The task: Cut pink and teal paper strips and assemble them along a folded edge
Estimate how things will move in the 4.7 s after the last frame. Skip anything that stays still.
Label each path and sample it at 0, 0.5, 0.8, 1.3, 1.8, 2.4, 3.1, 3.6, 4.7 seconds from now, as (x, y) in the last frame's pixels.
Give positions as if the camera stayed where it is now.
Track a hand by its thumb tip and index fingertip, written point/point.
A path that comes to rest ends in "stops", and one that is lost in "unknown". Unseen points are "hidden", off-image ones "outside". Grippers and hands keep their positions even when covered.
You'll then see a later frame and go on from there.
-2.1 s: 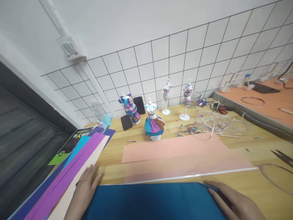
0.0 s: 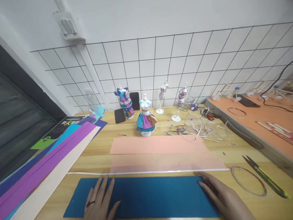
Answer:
teal paper sheet: (143, 196) (139, 193) (140, 192) (145, 182) (145, 164) (142, 164) (140, 167) (140, 179) (138, 180)
right hand: (201, 185)/(197, 176) (206, 213)/(195, 200) (210, 202)/(199, 195) (198, 168)/(192, 163) (192, 152)/(189, 146) (183, 153)/(180, 153) (202, 174)/(192, 170) (210, 203)/(203, 198) (216, 202)/(218, 209)

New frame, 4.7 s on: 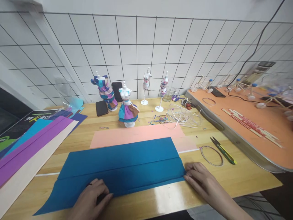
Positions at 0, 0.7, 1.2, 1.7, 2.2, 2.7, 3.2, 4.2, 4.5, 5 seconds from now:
teal paper sheet: (119, 170) (121, 171) (120, 156) (117, 147) (115, 148) stops
left hand: (113, 192)/(106, 202) (120, 148)/(119, 146) (115, 136)/(112, 138) (128, 145)/(128, 142) (134, 161)/(134, 165) (137, 161)/(133, 166) (137, 158)/(132, 165) (137, 159)/(132, 164) (136, 160)/(134, 161) (136, 159)/(141, 156)
right hand: (187, 177)/(188, 183) (184, 176)/(186, 181) (178, 167)/(180, 173) (170, 153)/(172, 158) (170, 152)/(173, 158) (170, 152)/(173, 157) (169, 151)/(174, 157) (169, 151)/(172, 156) (169, 151)/(173, 155) (169, 156)/(164, 150)

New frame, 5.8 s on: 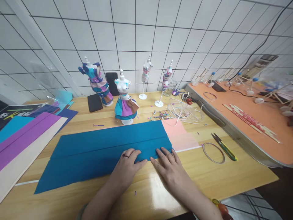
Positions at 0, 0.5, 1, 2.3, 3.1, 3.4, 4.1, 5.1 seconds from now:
teal paper sheet: (109, 150) (108, 149) (108, 149) (110, 149) (114, 149) stops
left hand: (140, 162)/(147, 160) (139, 161)/(147, 160) (139, 161)/(147, 159) (140, 163)/(148, 161) (109, 170)/(108, 176) (105, 171)/(104, 176) (105, 169)/(98, 177) (100, 170)/(113, 160)
right hand: (160, 167)/(151, 159) (178, 161)/(165, 152) (172, 165)/(161, 157) (155, 177)/(147, 165) (147, 176)/(144, 163) (147, 176)/(145, 164) (148, 177)/(145, 164) (146, 172)/(144, 165)

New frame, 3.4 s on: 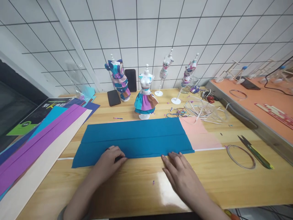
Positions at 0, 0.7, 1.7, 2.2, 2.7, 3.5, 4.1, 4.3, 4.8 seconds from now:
teal paper sheet: (134, 140) (134, 140) (134, 139) (134, 139) (134, 139) (133, 139) (134, 139) (134, 139) (140, 140)
left hand: (126, 157)/(125, 162) (126, 156)/(120, 161) (122, 156)/(133, 149) (130, 161)/(138, 158) (132, 162)/(139, 158) (126, 162)/(138, 158) (126, 163)/(136, 159) (116, 161)/(123, 152) (83, 163)/(84, 164)
right hand: (165, 168)/(162, 157) (165, 169)/(162, 157) (164, 164)/(161, 157) (164, 165)/(161, 157) (144, 181)/(137, 166) (159, 176)/(157, 159) (139, 179)/(137, 161) (140, 180)/(137, 162) (142, 180)/(137, 163)

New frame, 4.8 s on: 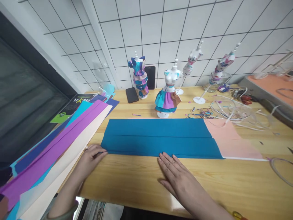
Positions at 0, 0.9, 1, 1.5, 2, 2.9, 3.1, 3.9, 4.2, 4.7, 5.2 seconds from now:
left hand: (107, 153)/(107, 153) (103, 151)/(98, 155) (102, 151)/(98, 155) (103, 151)/(99, 155) (103, 154)/(108, 151) (103, 164)/(111, 154) (104, 165)/(111, 153) (123, 173)/(122, 155) stops

